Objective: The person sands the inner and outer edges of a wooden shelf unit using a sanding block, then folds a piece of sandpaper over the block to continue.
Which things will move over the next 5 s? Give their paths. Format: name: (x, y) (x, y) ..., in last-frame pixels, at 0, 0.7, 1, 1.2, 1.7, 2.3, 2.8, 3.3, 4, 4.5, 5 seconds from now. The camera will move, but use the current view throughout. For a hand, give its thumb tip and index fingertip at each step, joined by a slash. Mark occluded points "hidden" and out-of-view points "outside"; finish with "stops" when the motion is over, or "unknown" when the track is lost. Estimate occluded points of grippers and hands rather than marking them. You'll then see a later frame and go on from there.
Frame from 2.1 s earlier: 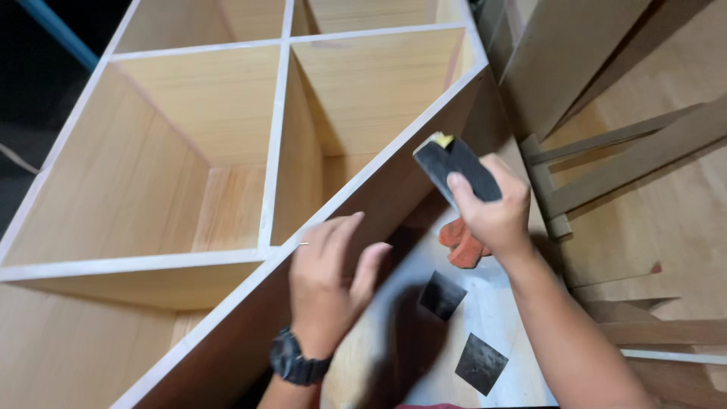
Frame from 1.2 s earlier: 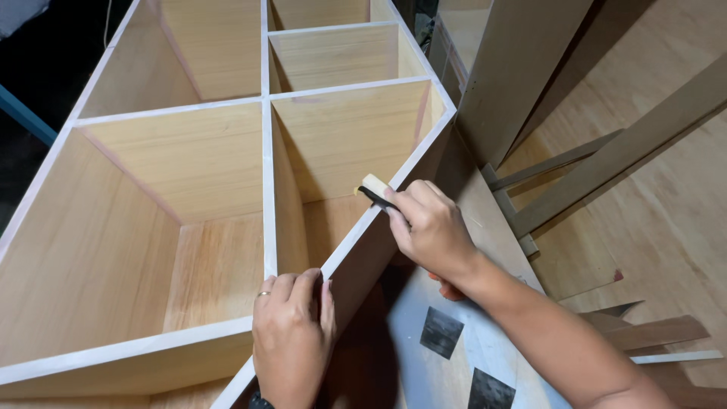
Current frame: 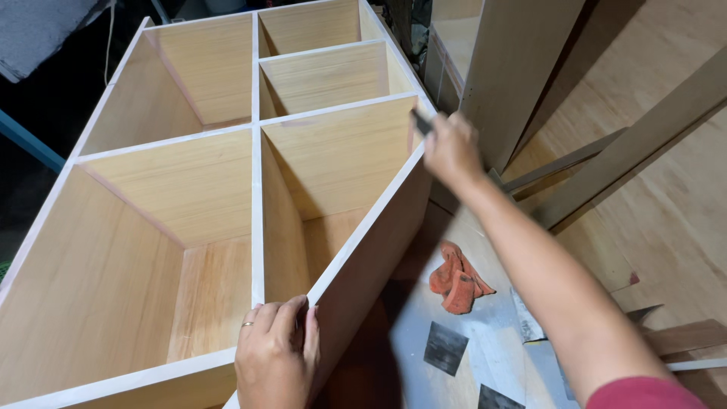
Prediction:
wooden sanding block wrapped in black sandpaper: (426, 125) (426, 129) (414, 140) (433, 118) (433, 107) (434, 120) (435, 110) (430, 108) (436, 125) (438, 130) (439, 138)
right hand: (434, 136)/(434, 127) (431, 138)/(436, 131) (424, 153)/(412, 129) (437, 125)/(441, 116) (440, 116)/(442, 105) (438, 126)/(445, 122) (439, 118)/(447, 113) (433, 114)/(440, 109) (443, 134)/(451, 127) (444, 139)/(452, 132) (444, 148)/(453, 140)

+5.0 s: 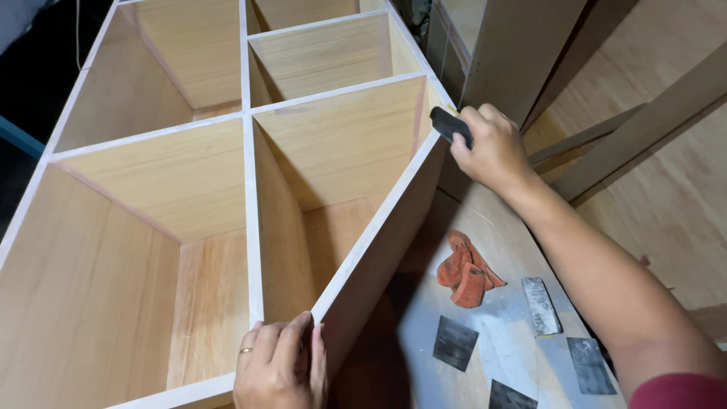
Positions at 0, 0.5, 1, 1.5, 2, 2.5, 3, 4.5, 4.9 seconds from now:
wooden sanding block wrapped in black sandpaper: (453, 127) (453, 123) (453, 121) (447, 105) (455, 97) (449, 100) (450, 98) (404, 136) (395, 157)
right hand: (459, 138)/(468, 129) (458, 132)/(466, 123) (458, 129)/(463, 118) (454, 114)/(456, 99) (459, 105)/(463, 93) (455, 108)/(459, 99) (453, 106)/(457, 94) (410, 148)/(416, 139) (402, 168)/(399, 152)

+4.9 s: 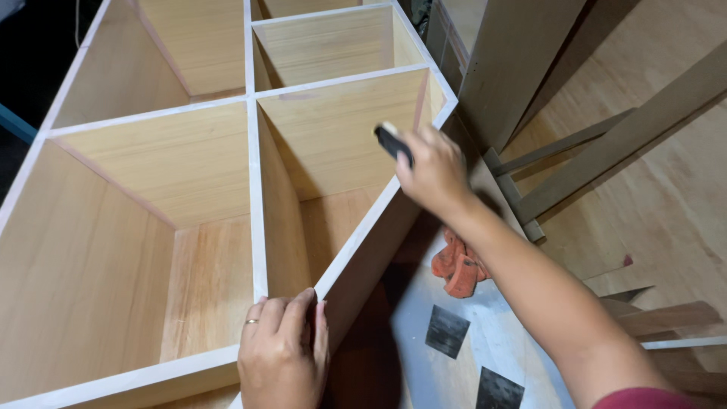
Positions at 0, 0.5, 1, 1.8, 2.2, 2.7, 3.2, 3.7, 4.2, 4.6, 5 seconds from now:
wooden sanding block wrapped in black sandpaper: (395, 144) (390, 151) (380, 153) (361, 225) (357, 240) (357, 243) (348, 226) (356, 216) (362, 201) (360, 231) (353, 252)
right hand: (402, 156)/(400, 139) (397, 162)/(394, 146) (386, 165)/(386, 151) (372, 238)/(361, 217) (372, 252)/(355, 226) (370, 261)/(360, 239) (362, 245)/(355, 226) (367, 233)/(363, 215) (368, 218)/(368, 199) (364, 245)/(365, 227) (358, 269)/(356, 248)

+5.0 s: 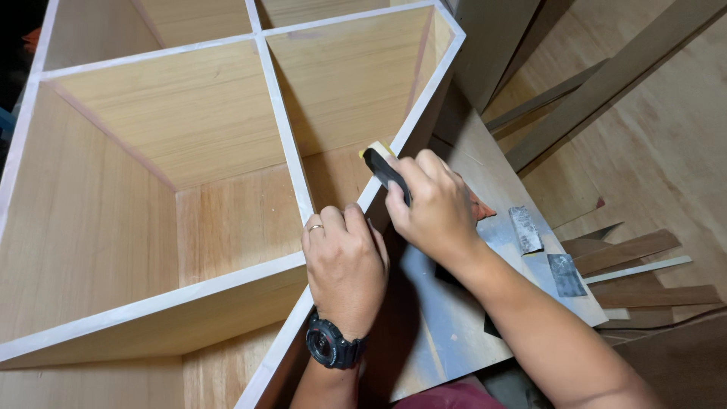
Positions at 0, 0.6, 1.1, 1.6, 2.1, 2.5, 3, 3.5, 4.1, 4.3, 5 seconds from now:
wooden sanding block wrapped in black sandpaper: (387, 170) (365, 132) (374, 119) (381, 116) (386, 117) (385, 127) (381, 133) (367, 134) (361, 187) (354, 186) (353, 208)
left hand: (363, 228)/(352, 214) (361, 230)/(353, 219) (363, 231)/(355, 223) (367, 228)/(355, 222) (366, 227)/(354, 222) (367, 229)/(352, 217) (368, 227)/(356, 221) (348, 238)/(342, 201) (329, 246)/(310, 195) (327, 253)/(292, 202) (325, 250)/(298, 197)
right hand: (392, 186)/(390, 165) (372, 151)/(372, 132) (380, 136)/(382, 116) (389, 136)/(390, 114) (394, 135)/(395, 115) (393, 147)/(395, 128) (391, 153)/(391, 132) (376, 153)/(377, 133) (375, 210)/(366, 187) (369, 207)/(358, 183) (361, 232)/(353, 212)

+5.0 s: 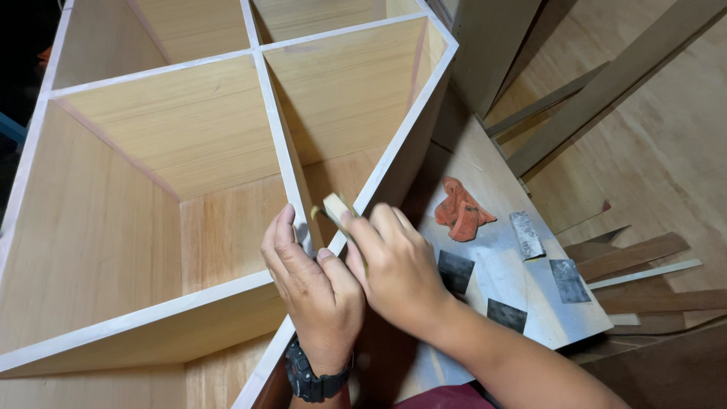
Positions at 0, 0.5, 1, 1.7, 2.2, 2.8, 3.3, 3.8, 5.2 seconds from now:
wooden sanding block wrapped in black sandpaper: (344, 218) (352, 204) (366, 198) (384, 130) (394, 116) (388, 148) (388, 140) (390, 146) (494, 210)
left hand: (315, 260)/(288, 209) (314, 258)/(292, 205) (322, 254)/(304, 204) (327, 260)/(320, 206) (330, 260)/(336, 229) (331, 260)/(337, 229) (331, 255)/(336, 225) (336, 254)/(335, 221) (339, 255)/(339, 226)
right hand: (352, 242)/(344, 222) (365, 228)/(355, 207) (382, 222)/(371, 200) (392, 150)/(387, 117) (401, 133)/(398, 101) (396, 167)/(392, 141) (396, 160)/(394, 138) (398, 165)/(397, 146) (500, 202)/(483, 204)

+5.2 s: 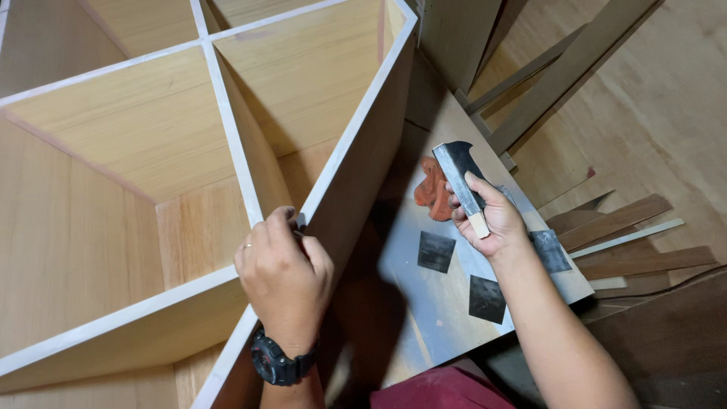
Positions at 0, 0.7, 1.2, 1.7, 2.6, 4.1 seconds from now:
wooden sanding block wrapped in black sandpaper: (462, 185) (479, 190) (406, 129) (326, 117) (314, 125) (332, 84)
left hand: (296, 244)/(293, 215) (293, 229)/(288, 213) (306, 220)/(299, 210) (310, 223)/(299, 210) (306, 232)/(296, 213) (309, 236)/(295, 211)
right hand: (467, 176)/(452, 180) (479, 180)/(480, 189) (402, 136)/(410, 137) (331, 128)/(338, 122) (323, 141)/(332, 135) (341, 100)/(345, 90)

